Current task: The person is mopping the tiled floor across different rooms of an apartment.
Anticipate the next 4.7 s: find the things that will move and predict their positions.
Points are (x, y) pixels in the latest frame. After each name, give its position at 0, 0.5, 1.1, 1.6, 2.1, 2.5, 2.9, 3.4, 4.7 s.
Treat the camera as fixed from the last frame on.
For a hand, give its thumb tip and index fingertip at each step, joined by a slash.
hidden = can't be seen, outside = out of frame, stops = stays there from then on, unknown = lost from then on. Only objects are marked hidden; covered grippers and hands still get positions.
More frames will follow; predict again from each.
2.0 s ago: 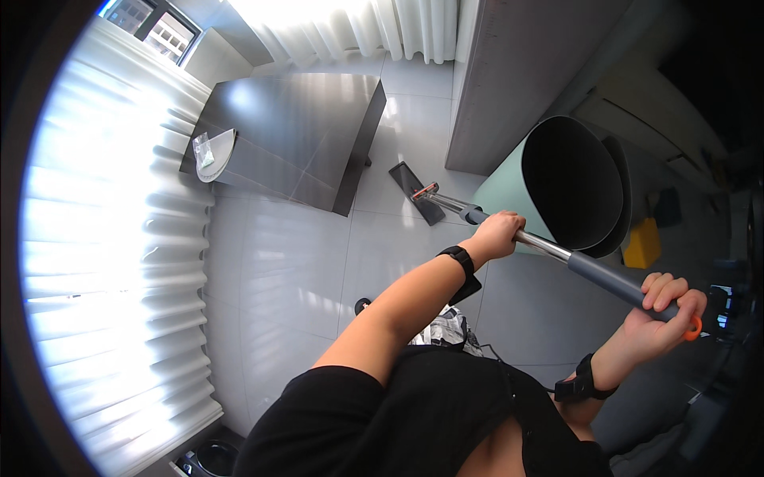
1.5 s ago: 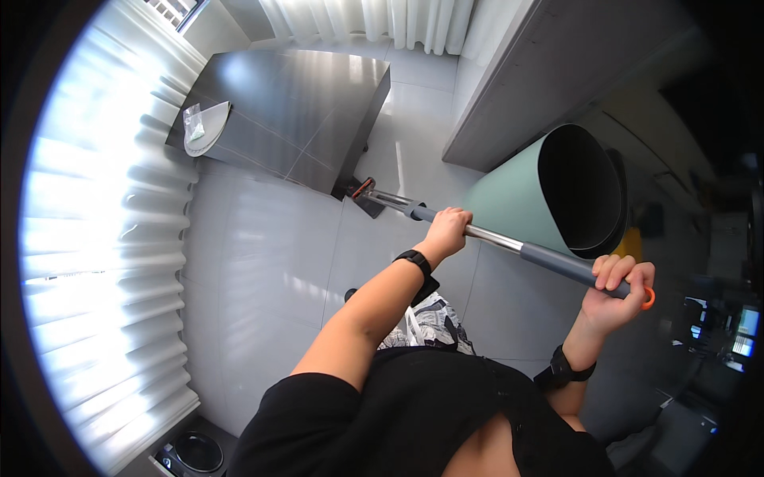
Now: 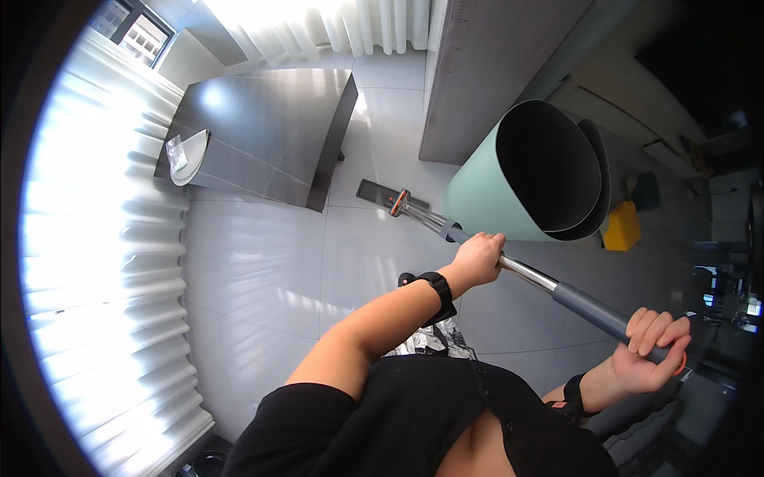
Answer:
flat mop with grey and orange handle: (513, 265) (450, 281) (283, 255) (364, 202) (374, 198) (334, 209) (284, 231) (272, 238) (313, 224)
rolled green exercise mat: (528, 176) (528, 176) (528, 176) (530, 169) (518, 177) (446, 192) (389, 182) (348, 135) (363, 124)
left hand: (494, 263)/(494, 255) (438, 265)/(429, 259) (323, 258)/(316, 254) (387, 213)/(380, 207) (392, 207)/(385, 203) (360, 213)/(351, 207) (317, 226)/(308, 218) (304, 225)/(289, 207) (347, 219)/(339, 204)
right hand: (683, 344)/(662, 343) (644, 323)/(611, 310) (542, 217)/(556, 210) (566, 205)/(570, 213) (565, 243)/(565, 216) (535, 231)/(531, 201) (489, 191)/(480, 159) (432, 119)/(430, 95) (360, 185)/(322, 75)

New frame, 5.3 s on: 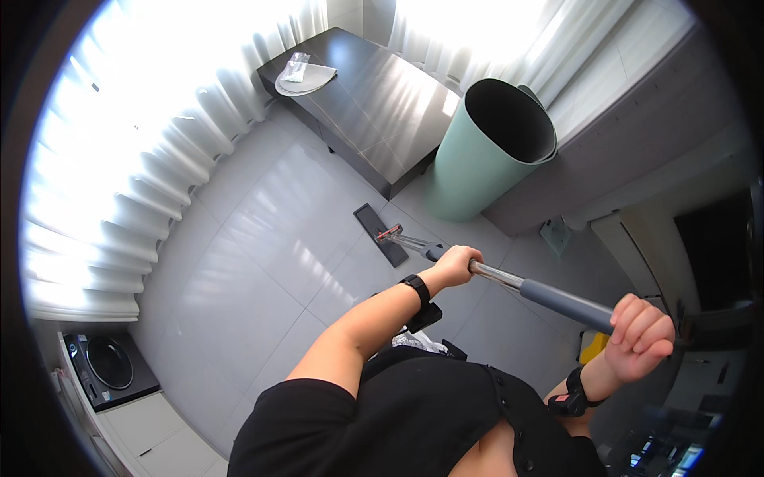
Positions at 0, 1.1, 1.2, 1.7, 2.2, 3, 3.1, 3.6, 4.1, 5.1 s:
flat mop with grey and orange handle: (492, 273) (440, 285) (423, 265) (373, 209) (287, 107) (235, 45) (239, 40) (251, 28) (199, 79) (225, 58)
left hand: (472, 272)/(480, 265) (428, 283)/(436, 281) (414, 267)/(423, 266) (376, 223)/(385, 219) (300, 138)/(305, 134) (256, 70)/(258, 65) (258, 67)/(259, 63) (265, 52)/(264, 51) (211, 115)/(209, 113) (232, 82)/(235, 79)
right hand: (669, 358)/(639, 349) (587, 381)/(553, 383) (576, 359)/(537, 362) (532, 244)/(491, 251) (328, 50)/(314, 68) outside outside outside (221, 14)/(221, 17) outside

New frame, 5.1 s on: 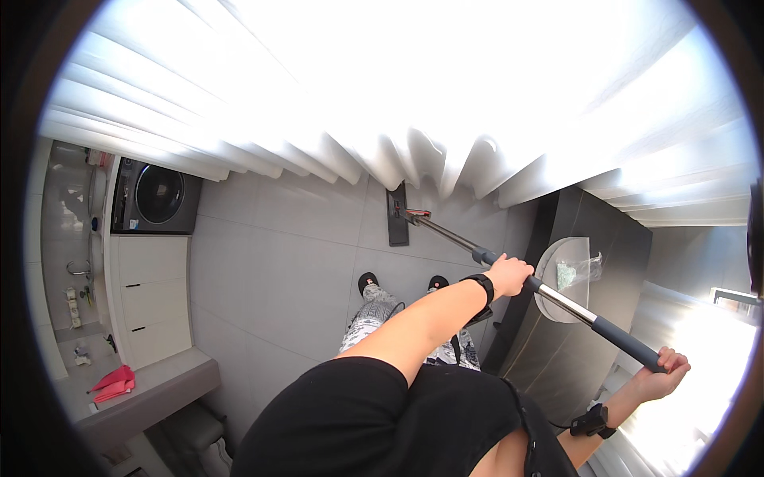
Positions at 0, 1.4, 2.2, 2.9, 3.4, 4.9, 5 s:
flat mop with grey and orange handle: (549, 293) (168, 199) (106, 194) (98, 196) (102, 174) (86, 237) (85, 241)
left hand: (517, 285)/(524, 278) (225, 189)/(216, 181) (152, 180)/(151, 177) (138, 180)/(136, 178) (142, 163)/(142, 163) (117, 219)/(118, 225) (117, 224)/(118, 229)
right hand: (688, 364)/(675, 363) (65, 184)/(84, 207) (43, 203)/(50, 204) (46, 216)/(52, 213) (44, 184)/(52, 180) (42, 248)/(47, 245) (41, 251)/(46, 248)

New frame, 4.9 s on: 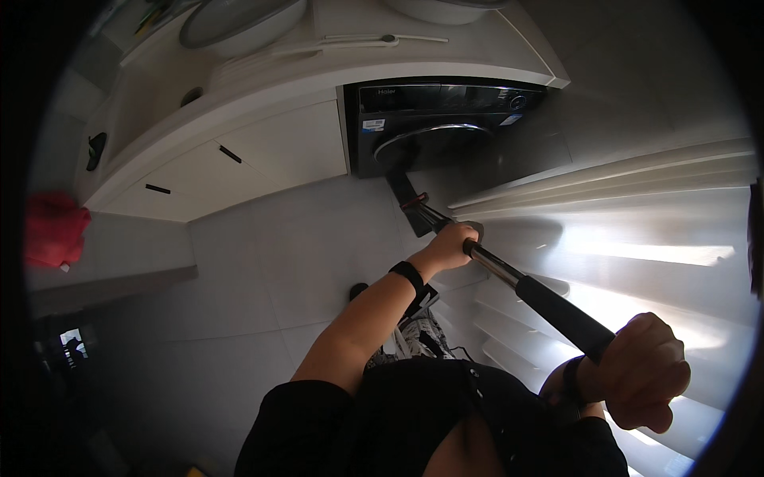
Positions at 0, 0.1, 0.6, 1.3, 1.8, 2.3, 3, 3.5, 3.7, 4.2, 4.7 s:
flat mop with grey and orange handle: (487, 259) (479, 265) (412, 309) (407, 327) (473, 309) (481, 369) (479, 407) (477, 300) (469, 264) (430, 243) (401, 279)
left hand: (483, 252)/(468, 248) (475, 255)/(460, 251) (407, 279)/(400, 278) (395, 282)/(382, 255) (441, 287)/(453, 263) (456, 357)/(476, 349) (458, 392)/(459, 387) (454, 285)/(456, 279) (449, 256)/(449, 251) (409, 242)/(405, 237) (372, 265)/(368, 240)
right hand: (659, 420)/(635, 397) (655, 438)/(635, 410) (630, 476)/(600, 448) outside/(510, 452) (537, 415)/(522, 398) (507, 456)/(497, 449) outside (520, 398)/(513, 376) (531, 359)/(517, 338) (544, 305)/(516, 295) (491, 337)/(469, 334)

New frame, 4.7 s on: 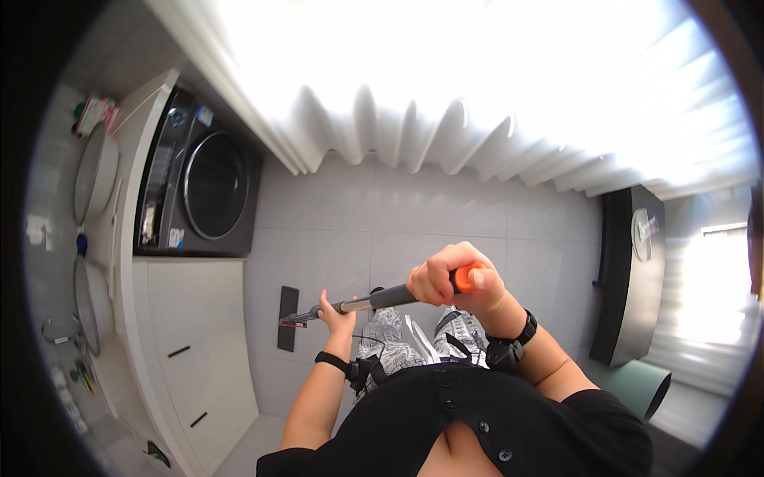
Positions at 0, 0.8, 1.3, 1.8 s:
flat mop with grey and orange handle: (356, 304) (603, 237) (641, 267) (647, 304)
left hand: (354, 299)/(323, 289) (553, 238)/(553, 212) (606, 270)/(612, 253) (619, 303)/(622, 294)
right hand: (481, 280)/(460, 297) (702, 287)/(685, 282) (704, 329)/(693, 327) (703, 376)/(692, 363)

